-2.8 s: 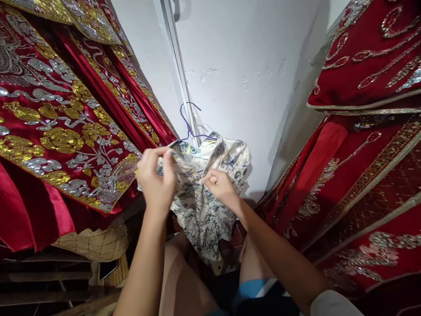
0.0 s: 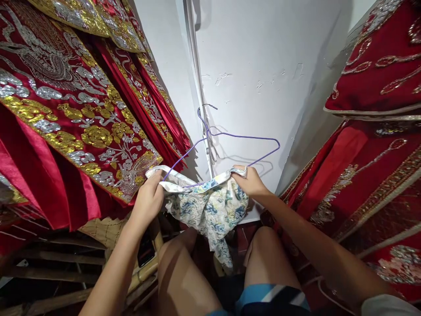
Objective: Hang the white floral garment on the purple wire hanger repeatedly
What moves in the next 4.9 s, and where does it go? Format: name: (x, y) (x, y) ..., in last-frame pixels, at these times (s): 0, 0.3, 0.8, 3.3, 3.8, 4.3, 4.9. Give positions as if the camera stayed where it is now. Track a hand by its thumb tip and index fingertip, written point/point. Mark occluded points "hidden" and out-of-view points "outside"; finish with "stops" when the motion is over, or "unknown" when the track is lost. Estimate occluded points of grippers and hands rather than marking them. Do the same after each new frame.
white floral garment: (207, 206) (212, 210) (219, 196) (181, 247) (216, 181) (203, 192) (203, 194)
purple wire hanger: (212, 151) (213, 151) (211, 148) (168, 197) (231, 129) (206, 151) (211, 149)
left hand: (160, 184)/(168, 182) (174, 166)/(180, 160) (174, 166)/(175, 170) (192, 154)/(196, 182) (165, 176)/(192, 182) (190, 212)/(189, 204) (217, 225)/(208, 211)
right hand: (231, 173)/(241, 179) (225, 179)/(233, 184) (253, 154)/(263, 140) (223, 191)/(228, 205) (278, 149)/(273, 155) (249, 154)/(244, 161) (217, 219)/(224, 231)

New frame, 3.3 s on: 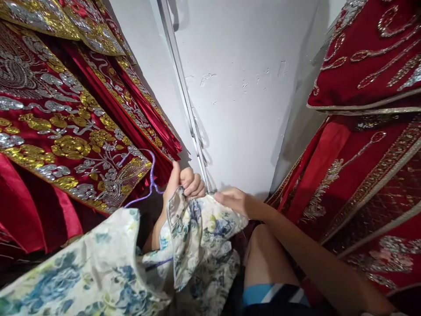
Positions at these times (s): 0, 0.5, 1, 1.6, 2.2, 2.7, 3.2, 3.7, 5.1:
white floral garment: (168, 259) (204, 184) (193, 196) (193, 198) (194, 195) (198, 193) (200, 195) (201, 195) (209, 191)
purple wire hanger: (151, 206) (216, 130) (193, 154) (198, 152) stops
left hand: (177, 158)/(183, 188) (151, 183)/(180, 186) (181, 218)/(181, 209) (209, 229)/(200, 215) (211, 231)/(204, 226) (218, 235)/(218, 229) (217, 230)/(221, 232) (195, 184)/(191, 167) (142, 168)/(146, 173)
right hand: (212, 194)/(219, 208) (265, 148)/(261, 154) (237, 155)/(233, 161) (209, 223)/(217, 235) (218, 225)/(219, 245) (216, 234)/(211, 249) (214, 161)/(213, 170) (206, 167)/(205, 178) (215, 217)/(218, 229)

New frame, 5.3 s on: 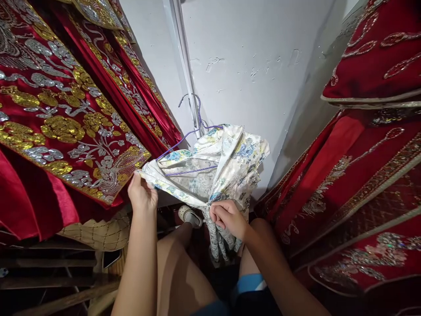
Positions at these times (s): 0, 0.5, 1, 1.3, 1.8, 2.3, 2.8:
white floral garment: (217, 180) (225, 195) (218, 241) (226, 223) (211, 212) (208, 202) (206, 207)
left hand: (137, 167)/(143, 172) (196, 197)/(199, 200) (211, 196)/(215, 196) (214, 226)/(213, 234) (185, 213)/(180, 223) (159, 182)/(170, 175) (141, 182)/(148, 179)
right hand: (214, 212)/(217, 224) (227, 214)/(230, 226) (207, 237)/(202, 227) (226, 183)/(222, 178) (215, 161)/(212, 165) (234, 170)/(236, 174) (233, 173)/(235, 176)

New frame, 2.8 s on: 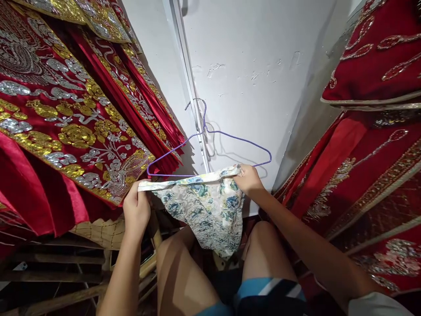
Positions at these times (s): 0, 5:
white floral garment: (207, 209) (193, 208)
left hand: (145, 184)/(153, 181) (206, 233)/(206, 236)
right hand: (234, 175)/(236, 178) (220, 223)/(229, 231)

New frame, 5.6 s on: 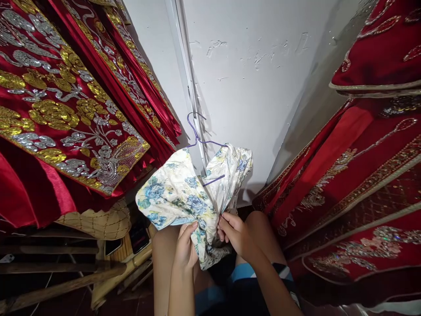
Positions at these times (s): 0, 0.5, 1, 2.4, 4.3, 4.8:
white floral garment: (197, 197) (205, 197) (204, 187) (194, 192) (216, 222) (206, 205)
right hand: (217, 216)/(219, 231) (216, 223)/(221, 235) (215, 222)/(216, 229) (210, 191)/(215, 194) (227, 197)/(226, 196) (213, 178)/(212, 161)

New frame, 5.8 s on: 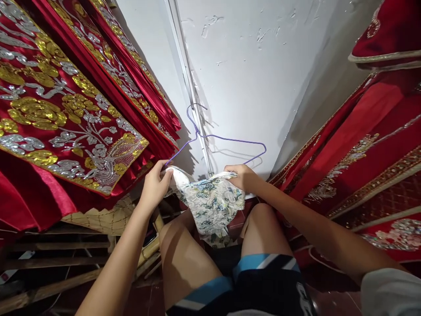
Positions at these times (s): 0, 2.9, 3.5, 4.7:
white floral garment: (210, 204) (215, 176) (203, 184) (200, 180)
purple wire hanger: (207, 151) (226, 109) (191, 131) (199, 131)
left hand: (173, 168)/(173, 163) (159, 176)/(180, 174) (174, 204)/(172, 199) (203, 216)/(195, 202)
right hand: (228, 179)/(227, 181) (298, 119)/(289, 131) (266, 136)/(258, 137) (217, 199)/(226, 217)

